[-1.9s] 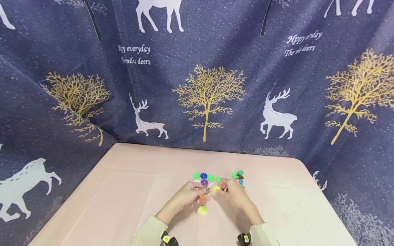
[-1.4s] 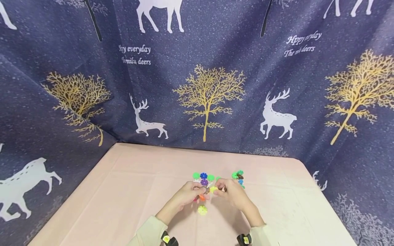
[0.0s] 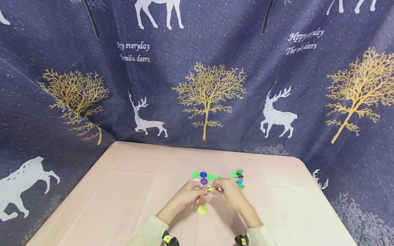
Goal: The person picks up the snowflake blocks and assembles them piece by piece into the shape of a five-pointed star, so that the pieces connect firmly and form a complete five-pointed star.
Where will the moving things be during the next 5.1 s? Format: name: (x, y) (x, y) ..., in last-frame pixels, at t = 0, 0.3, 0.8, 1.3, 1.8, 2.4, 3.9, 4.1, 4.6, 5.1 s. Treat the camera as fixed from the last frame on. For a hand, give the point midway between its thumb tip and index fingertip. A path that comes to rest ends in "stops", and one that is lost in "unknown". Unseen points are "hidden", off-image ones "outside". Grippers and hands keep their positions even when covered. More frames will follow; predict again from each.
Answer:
yellow snowflake block: (211, 189) (211, 189) (214, 187) (224, 185) (233, 189) (239, 192) stops
brown and white snowflake piece: (207, 191) (207, 191) (209, 189) (218, 186) (227, 190) (234, 195) stops
yellow snowflake block: (202, 209) (202, 209) (202, 209) (202, 209) (202, 209) (202, 209) (201, 208) (201, 208) (204, 207) (206, 199)
left hand: (206, 194) (205, 193) (206, 191) (200, 191) (194, 195) (194, 199) (197, 195) stops
right hand: (211, 194) (211, 193) (215, 189) (226, 188) (235, 190) (242, 192) (201, 210) (201, 211) (203, 210) (205, 204)

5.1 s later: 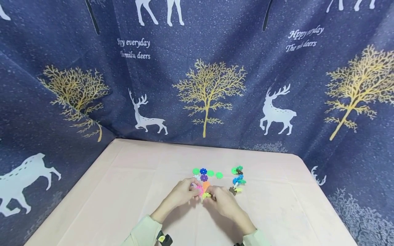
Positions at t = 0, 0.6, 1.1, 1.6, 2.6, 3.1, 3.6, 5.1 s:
yellow snowflake block: (206, 195) (209, 190) (209, 188) (210, 188) (210, 187) (202, 184) (200, 183) (205, 185)
orange snowflake block: (203, 192) (203, 192) (203, 192) (203, 192) (203, 192) (203, 192) (203, 192) (210, 186)
right hand: (205, 200) (207, 195) (208, 193) (209, 192) (208, 191) (203, 192) (201, 195) (207, 190)

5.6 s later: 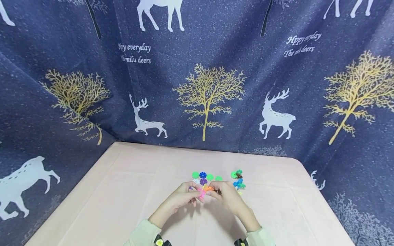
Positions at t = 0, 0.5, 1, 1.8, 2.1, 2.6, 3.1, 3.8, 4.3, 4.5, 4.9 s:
pink snowflake block: (202, 195) (202, 195) (203, 195) (219, 186) (229, 184) (243, 189) (247, 196) (245, 194) stops
yellow snowflake block: (205, 187) (205, 188) (206, 188) (225, 182) (235, 181) (249, 186) (253, 193) stops
orange snowflake block: (209, 189) (208, 190) (209, 190) (226, 185) (236, 184) (250, 189) (254, 196) (250, 196) (248, 197) stops
left hand: (201, 193) (201, 193) (203, 193) (198, 189) (193, 188) (188, 190) (189, 192) (193, 197) stops
right hand: (208, 195) (207, 194) (207, 195) (224, 188) (235, 186) (250, 192) (254, 199) (237, 191) (216, 188) (209, 189) (204, 189)

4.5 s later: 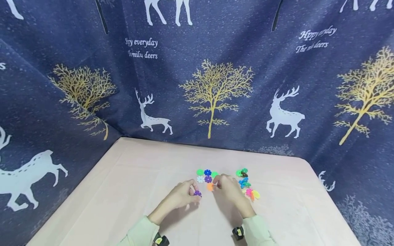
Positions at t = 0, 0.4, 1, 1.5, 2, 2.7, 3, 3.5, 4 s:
purple snowflake block: (198, 193) (198, 194) (200, 194) (204, 193) (205, 191) (205, 191) (206, 191) (204, 190) (203, 189)
left hand: (198, 197) (199, 198) (201, 197) (204, 196) (205, 193) (205, 189) (205, 189) (204, 190) (202, 191)
right hand: (214, 187) (209, 188) (214, 189) (216, 191) (214, 195) (210, 191) (210, 190) (208, 188) (207, 180)

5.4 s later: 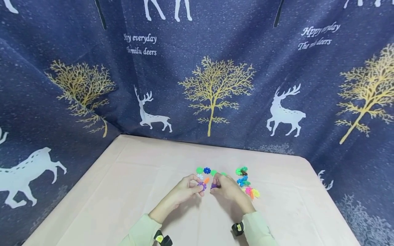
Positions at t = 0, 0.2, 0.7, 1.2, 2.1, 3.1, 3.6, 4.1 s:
right hand: (212, 189) (213, 189) (216, 185) (213, 187) (213, 186) (216, 176) (219, 177) (223, 181)

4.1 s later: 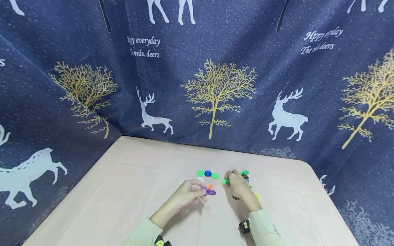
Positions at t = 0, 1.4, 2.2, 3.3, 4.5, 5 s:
purple snowflake block: (206, 191) (207, 189) (207, 188) (200, 192) (197, 201) (195, 192)
orange snowflake block: (210, 187) (213, 189) (213, 188) hidden hidden (201, 189)
purple snowflake block: (212, 193) (212, 194) (212, 194) (209, 199) (204, 200) (202, 200)
green snowflake block: (225, 182) (223, 185) (220, 187) (212, 188) (207, 189) (208, 191)
right hand: (224, 184) (222, 185) (219, 187) (210, 187) (214, 176) (217, 180)

